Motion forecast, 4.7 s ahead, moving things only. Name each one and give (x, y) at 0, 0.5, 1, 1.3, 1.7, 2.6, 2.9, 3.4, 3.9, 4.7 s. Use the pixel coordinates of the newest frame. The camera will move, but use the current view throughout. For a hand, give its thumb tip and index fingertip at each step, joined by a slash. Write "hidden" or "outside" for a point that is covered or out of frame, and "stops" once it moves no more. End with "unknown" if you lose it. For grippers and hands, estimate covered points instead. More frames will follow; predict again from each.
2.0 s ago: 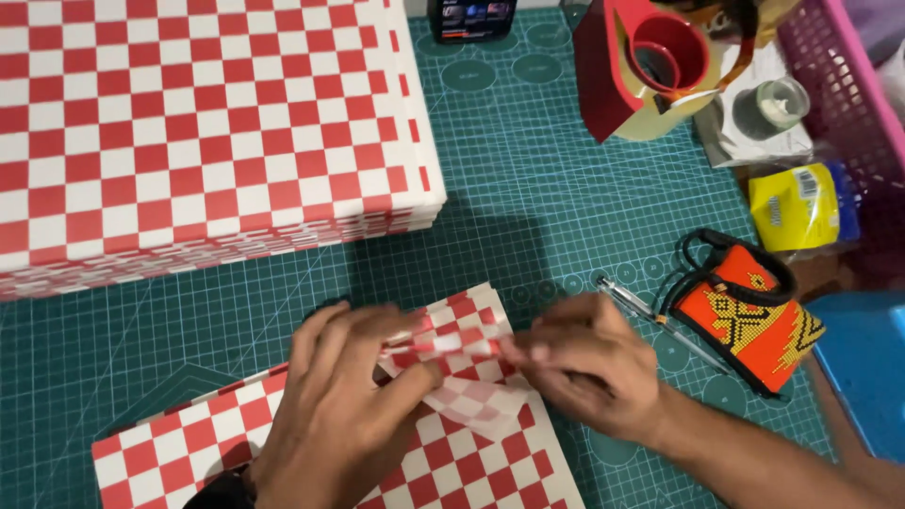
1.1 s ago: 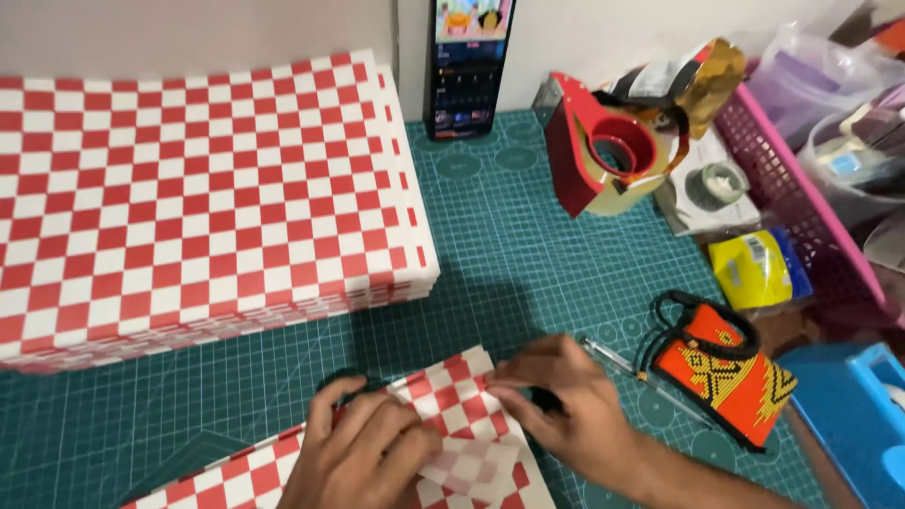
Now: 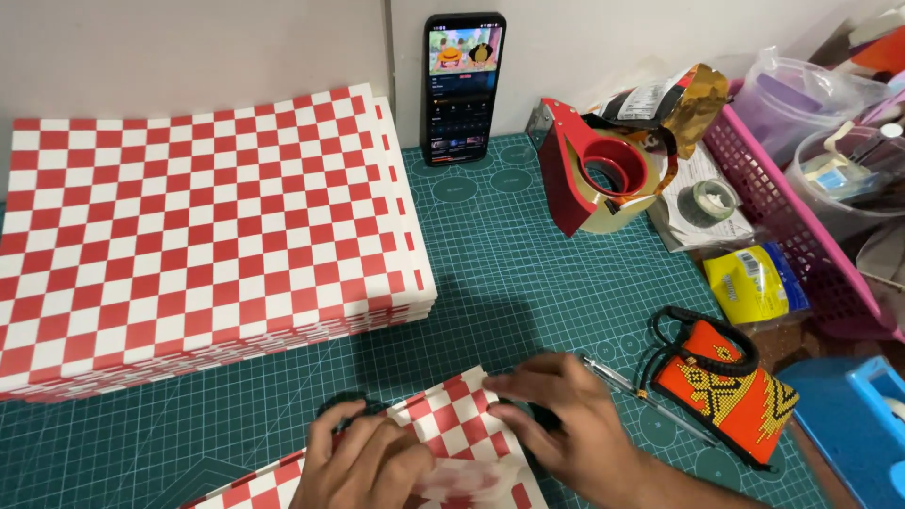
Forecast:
thin stack of red and white checkered paper sheets: (443, 472) (445, 477) (442, 480) (445, 482) (445, 487) stops
right hand: (499, 418)/(501, 384) (511, 437)/(526, 421) (514, 445)/(529, 431) (495, 422)/(492, 396) (508, 425)/(516, 402) (499, 425)/(500, 401) (505, 421)/(511, 392) (520, 445)/(524, 427) (502, 440)/(511, 414) (503, 446)/(528, 396)

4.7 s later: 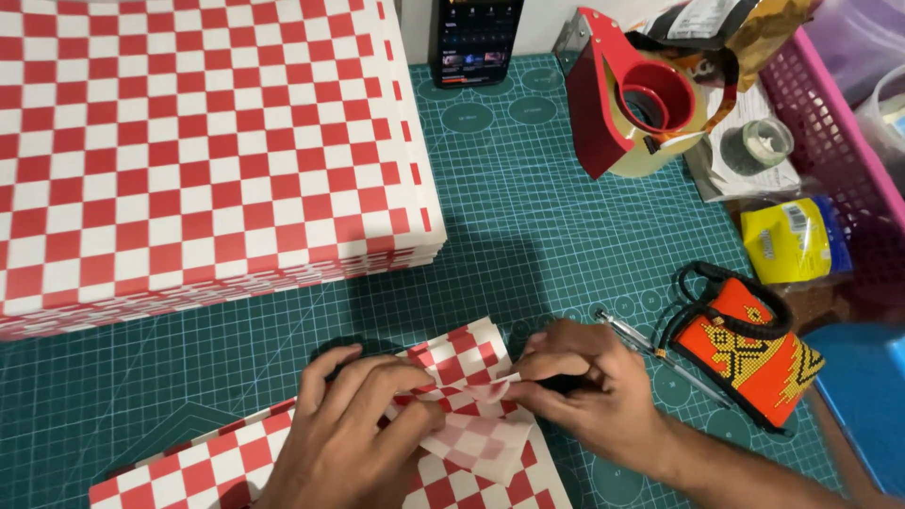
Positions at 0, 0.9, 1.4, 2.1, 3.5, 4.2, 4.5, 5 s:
right hand: (509, 401)/(541, 352) (512, 405)/(539, 371) (500, 381)/(505, 345) (505, 378)/(507, 353) (510, 395)/(541, 354) (496, 378)/(505, 342) (528, 393)/(542, 373) (528, 395)/(543, 378)

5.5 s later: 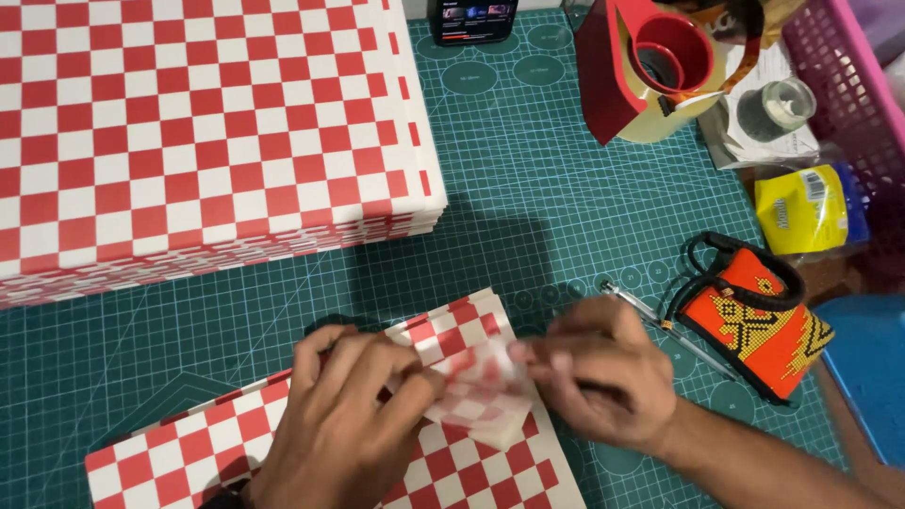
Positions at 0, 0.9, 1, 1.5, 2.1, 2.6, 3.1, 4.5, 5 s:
left hand: (417, 384)/(428, 391) (426, 388)/(431, 378) (413, 378)/(426, 387) (416, 387)/(427, 391) (401, 382)/(426, 397) (402, 380)/(428, 396) (409, 380)/(422, 397) (422, 389)/(430, 396) (397, 381)/(427, 400)
right hand: (519, 374)/(548, 355) (520, 370)/(531, 355) (528, 364)/(529, 344) (522, 365)/(542, 341) (505, 350)/(517, 312) (500, 350)/(504, 311) (512, 356)/(532, 305) (498, 355)/(498, 331) (501, 347)/(505, 315)

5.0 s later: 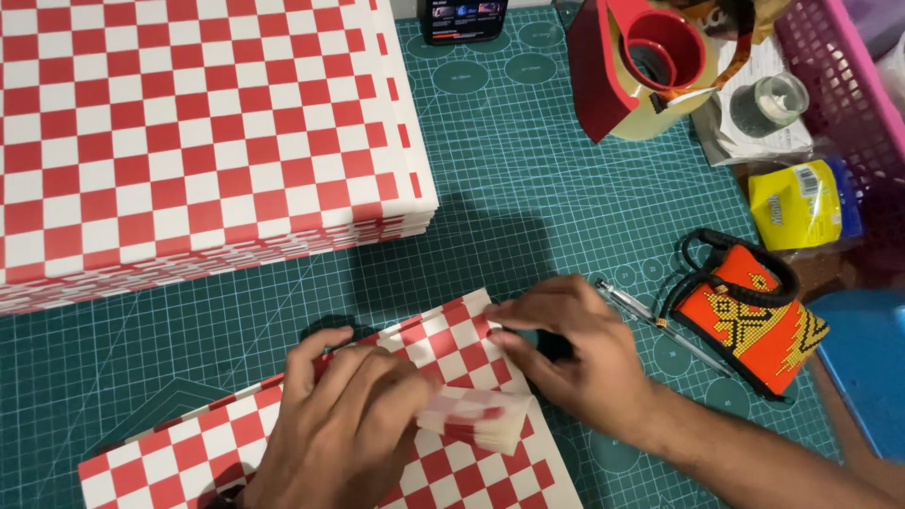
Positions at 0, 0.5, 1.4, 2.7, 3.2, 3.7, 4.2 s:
thin stack of red and white checkered paper sheets: (434, 417) (435, 419) (441, 397) (438, 400) (434, 416) stops
left hand: (393, 383)/(422, 402) (407, 382)/(428, 393) (462, 381)/(424, 395) (437, 394)/(422, 392) (399, 385)/(426, 389) (416, 390)/(423, 395) (410, 389)/(425, 395)
right hand: (496, 347)/(500, 315) (509, 350)/(511, 316) (503, 336)/(495, 300) (517, 351)/(520, 333) (493, 344)/(495, 316) (501, 344)/(508, 311) (520, 359)/(526, 338)

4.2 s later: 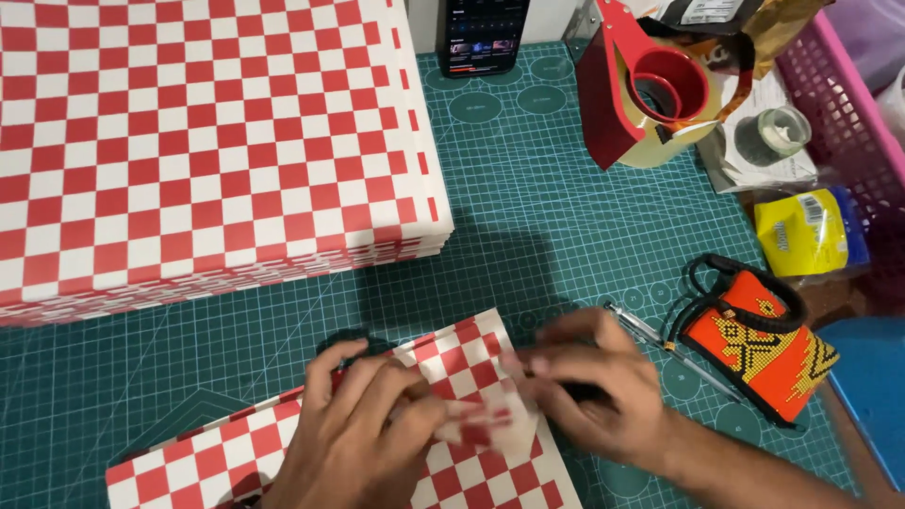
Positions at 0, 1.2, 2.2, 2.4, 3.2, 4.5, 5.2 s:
left hand: (422, 407)/(436, 413) (407, 400)/(432, 409) (401, 403)/(430, 414) (432, 408)/(426, 388) (412, 399)/(436, 408) (428, 407)/(431, 398) (417, 399)/(424, 398)
right hand: (529, 379)/(535, 358) (503, 367)/(504, 338) (502, 367)/(505, 333) (507, 384)/(514, 356) (502, 370)/(504, 333) (517, 387)/(530, 358) (510, 405)/(519, 383)

